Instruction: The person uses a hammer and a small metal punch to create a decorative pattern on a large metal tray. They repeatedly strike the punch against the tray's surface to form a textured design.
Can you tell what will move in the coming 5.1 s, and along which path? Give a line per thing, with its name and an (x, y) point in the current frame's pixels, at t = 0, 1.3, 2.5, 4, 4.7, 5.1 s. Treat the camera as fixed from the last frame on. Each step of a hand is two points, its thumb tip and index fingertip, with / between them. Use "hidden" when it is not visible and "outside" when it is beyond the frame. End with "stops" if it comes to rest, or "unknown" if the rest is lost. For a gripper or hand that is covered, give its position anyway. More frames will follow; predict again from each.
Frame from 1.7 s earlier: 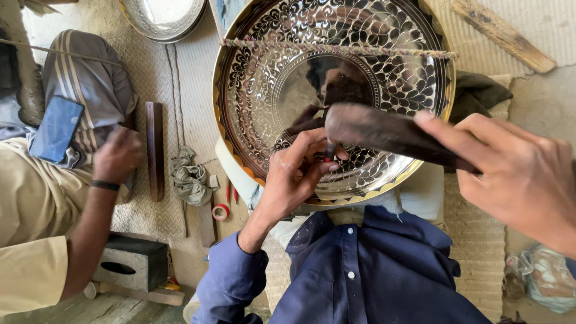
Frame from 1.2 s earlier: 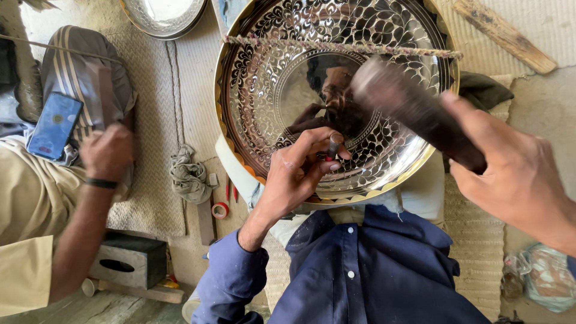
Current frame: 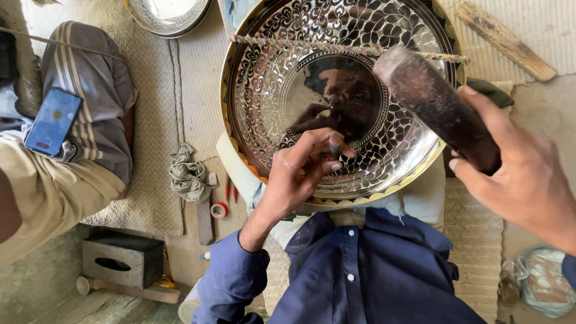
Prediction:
dark wooden mallet stick: (438, 108) (469, 87) (428, 106) (491, 167) (456, 175) (518, 166)
small metal punch with red band: (332, 149) (333, 146) (336, 146) (346, 154) (357, 167) (355, 161)
left hand: (332, 163)/(335, 136) (335, 155)/(336, 130) (336, 155)/(339, 130) (337, 174)/(350, 136) (347, 179)/(375, 155) (349, 175)/(367, 141)
right hand: (460, 158)/(471, 91) (458, 145)/(471, 86) (453, 153)/(452, 85) (432, 198)/(475, 178) (441, 208)/(475, 169) (457, 196)/(497, 172)

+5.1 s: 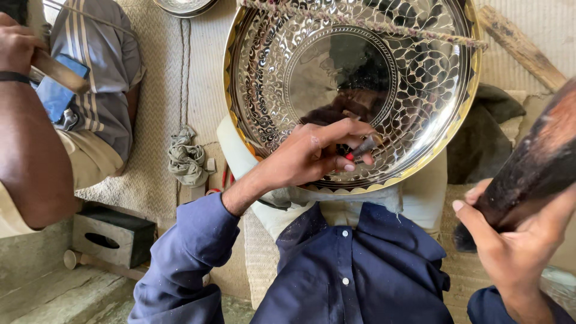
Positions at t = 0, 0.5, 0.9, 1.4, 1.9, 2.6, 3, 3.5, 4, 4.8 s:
dark wooden mallet stick: (527, 171) (461, 149) (452, 146) (451, 153) (454, 154) (544, 158) (458, 115) (444, 105) (420, 120) (432, 118)
small metal punch with red band: (360, 149) (361, 146) (360, 147) (364, 149) (363, 153) (350, 138) stops
left hand: (353, 165)/(375, 130) (350, 163)/(369, 129) (351, 163)/(373, 130) (351, 163)/(375, 133) (349, 167)/(375, 135) (349, 157)/(355, 122) (349, 159)/(356, 123) (347, 154)/(346, 120) (341, 154)/(346, 120) (346, 151)/(351, 115)
right hand: (461, 198)/(505, 176) (453, 193)/(490, 136) (455, 193)/(485, 130) (459, 194)/(477, 137) (453, 196)/(487, 131) (470, 185)/(506, 174) (467, 173)/(474, 106) (467, 156)/(483, 90) (476, 159)/(448, 101) (480, 162)/(455, 99)

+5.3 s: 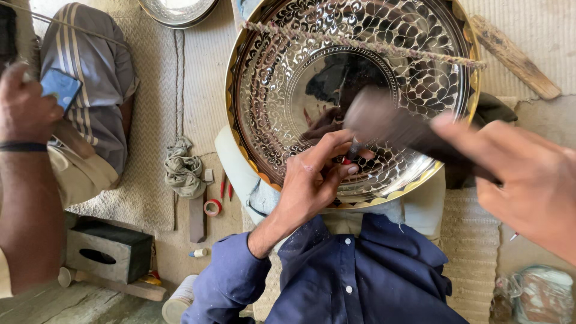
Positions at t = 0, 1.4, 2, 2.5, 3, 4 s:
dark wooden mallet stick: (423, 137) (454, 86) (417, 107) (400, 130) (414, 105) (418, 108)
small metal punch with red band: (351, 153) (335, 147) (334, 147) (336, 153) (336, 146) (339, 147)
left hand: (348, 165)/(355, 133) (343, 160)/(332, 133) (344, 160)/(332, 133) (342, 158)/(330, 132) (342, 158)/(334, 130) (343, 160)/(339, 129)
right hand: (476, 168)/(463, 101) (485, 140)/(498, 70) (499, 138)/(449, 82) (476, 142)/(424, 100) (482, 148)/(435, 97) (484, 143)/(433, 92)

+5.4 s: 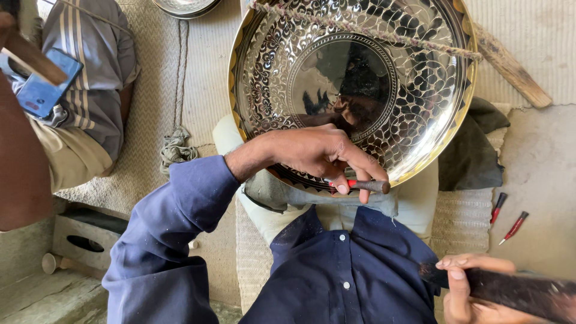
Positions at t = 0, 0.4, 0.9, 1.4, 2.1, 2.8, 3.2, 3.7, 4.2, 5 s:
dark wooden mallet stick: (513, 291) (433, 225) (462, 211) (487, 194) (462, 197) (495, 194) (497, 196) (483, 190) (512, 254) (450, 169)
small metal punch with red band: (364, 185) (364, 189) (369, 180) (371, 177) (372, 179) (372, 181) (371, 183) (368, 158) (368, 173) (371, 164)
left hand: (346, 194)/(390, 182) (346, 199)/(390, 188) (352, 196)/(396, 177) (352, 190)/(397, 175) (352, 190)/(397, 173) (351, 188)/(400, 175) (351, 193)/(394, 179) (349, 173)/(386, 146) (349, 182)/(392, 164) (355, 176)/(392, 150)
right hand: (455, 256)/(477, 260) (425, 237)/(462, 226) (436, 233)/(476, 215) (442, 227)/(467, 203) (448, 221)/(487, 184) (449, 219)/(484, 183) (445, 216)/(474, 190) (417, 204)/(454, 196) (459, 232)/(530, 223) (435, 202)/(467, 166)

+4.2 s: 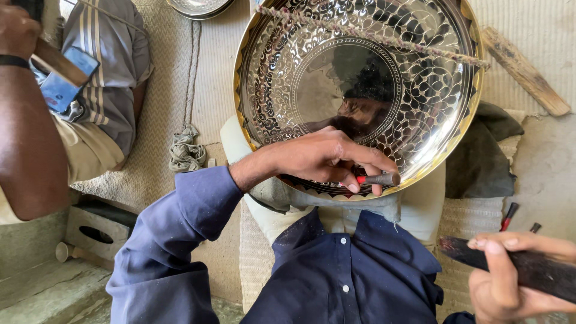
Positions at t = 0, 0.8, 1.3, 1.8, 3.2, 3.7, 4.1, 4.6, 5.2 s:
dark wooden mallet stick: (522, 268) (460, 177) (483, 162) (435, 170) (516, 215) (433, 158) (430, 154) (482, 131) (481, 137)
small metal punch with red band: (374, 179) (377, 170) (376, 168) (376, 169) (377, 161) stops
left hand: (355, 187)/(399, 170) (360, 181)/(400, 156) (347, 172)/(395, 159) (357, 174)/(399, 157) (363, 179)/(391, 147) (367, 178)/(390, 141) (365, 176)/(387, 138) (365, 177)/(388, 142) (364, 175)/(390, 145)
right hand: (467, 242)/(543, 237) (443, 211)/(478, 175) (449, 204)/(473, 165) (450, 204)/(484, 168) (462, 204)/(541, 185) (461, 202)/(477, 163) (464, 193)/(472, 141) (457, 193)/(501, 131) (459, 195)/(505, 137)

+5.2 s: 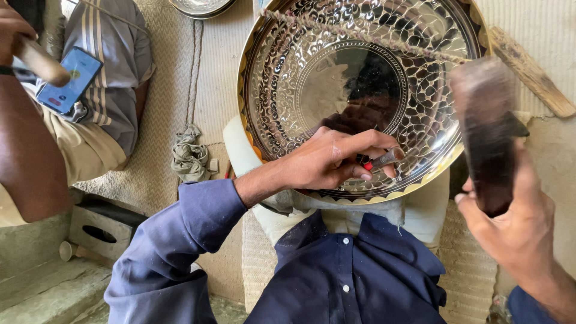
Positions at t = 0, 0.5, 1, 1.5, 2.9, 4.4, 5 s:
dark wooden mallet stick: (488, 137) (520, 137) (448, 140) (463, 137) (476, 137) (439, 130) (450, 133)
small metal punch with red band: (382, 160) (374, 150) (374, 152) (375, 152) (378, 154) (365, 143) (371, 143)
left hand: (368, 175)/(395, 145) (369, 168)/(389, 131) (369, 172)/(388, 138) (369, 169)/(384, 130) (367, 170)/(387, 138) (360, 152)/(370, 127) (360, 153)/(379, 123)
right hand: (465, 196)/(513, 137) (472, 189)/(504, 164) (460, 184)/(494, 137) (469, 181)/(500, 120) (475, 179)/(519, 124) (485, 167)/(465, 117) (489, 174)/(482, 122)

